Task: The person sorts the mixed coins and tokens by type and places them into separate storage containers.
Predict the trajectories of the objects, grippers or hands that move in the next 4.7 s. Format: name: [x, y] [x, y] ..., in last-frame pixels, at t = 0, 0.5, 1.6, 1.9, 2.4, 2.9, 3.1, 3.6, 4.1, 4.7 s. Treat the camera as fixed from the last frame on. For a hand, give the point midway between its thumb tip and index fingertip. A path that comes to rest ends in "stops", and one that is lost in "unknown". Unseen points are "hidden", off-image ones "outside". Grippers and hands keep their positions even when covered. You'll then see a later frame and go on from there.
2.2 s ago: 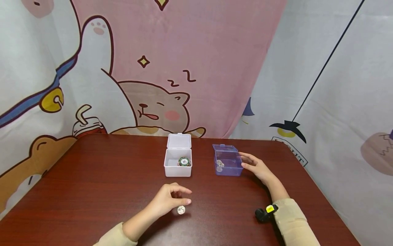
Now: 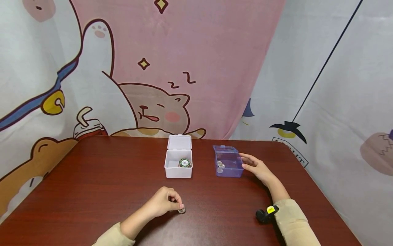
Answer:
silver coin: [182, 210] [186, 204] [211, 185] [216, 178] [220, 167] [222, 158] [223, 157] [222, 156] [221, 156] hidden
left hand: [187, 208] [190, 202] [214, 184] [219, 178] [221, 167] [225, 157] stops

